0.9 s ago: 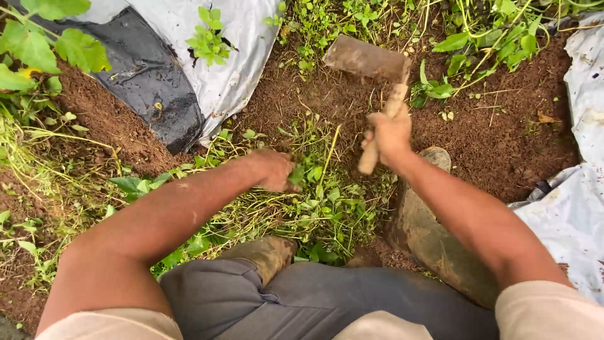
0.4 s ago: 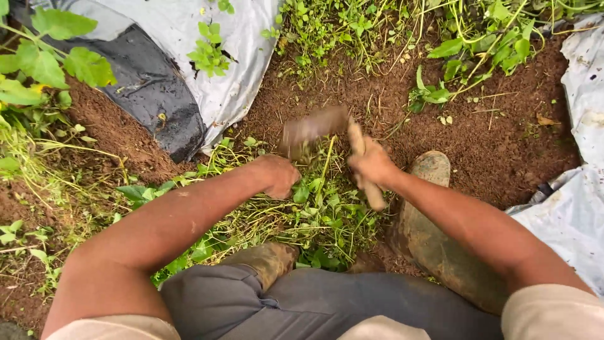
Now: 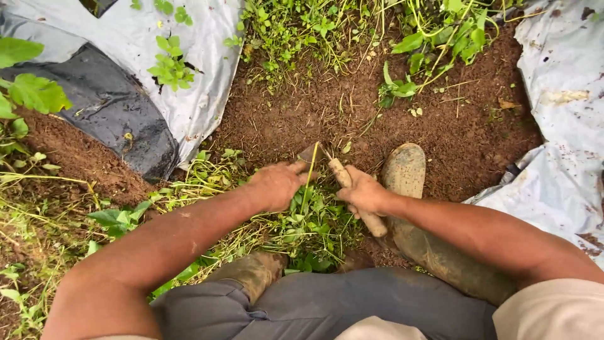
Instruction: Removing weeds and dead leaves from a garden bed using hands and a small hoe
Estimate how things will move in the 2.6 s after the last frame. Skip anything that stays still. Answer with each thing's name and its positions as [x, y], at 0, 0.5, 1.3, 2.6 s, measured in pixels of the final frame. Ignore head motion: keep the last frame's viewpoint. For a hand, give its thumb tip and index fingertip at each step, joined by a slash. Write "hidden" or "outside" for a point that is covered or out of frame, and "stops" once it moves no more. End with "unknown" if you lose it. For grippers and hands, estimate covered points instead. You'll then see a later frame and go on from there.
small hoe with wooden handle: [338, 171] [365, 162] [304, 121] [231, 77]
small leafy green weed sprig: [171, 65] [171, 65] [171, 65] [191, 116]
left hand: [279, 191]/[311, 176] [275, 198]/[269, 200] [211, 127]/[203, 114] [187, 131]/[201, 120]
right hand: [342, 196]/[338, 181] [351, 186]/[355, 175] [323, 155]/[322, 143] [275, 105]/[219, 74]

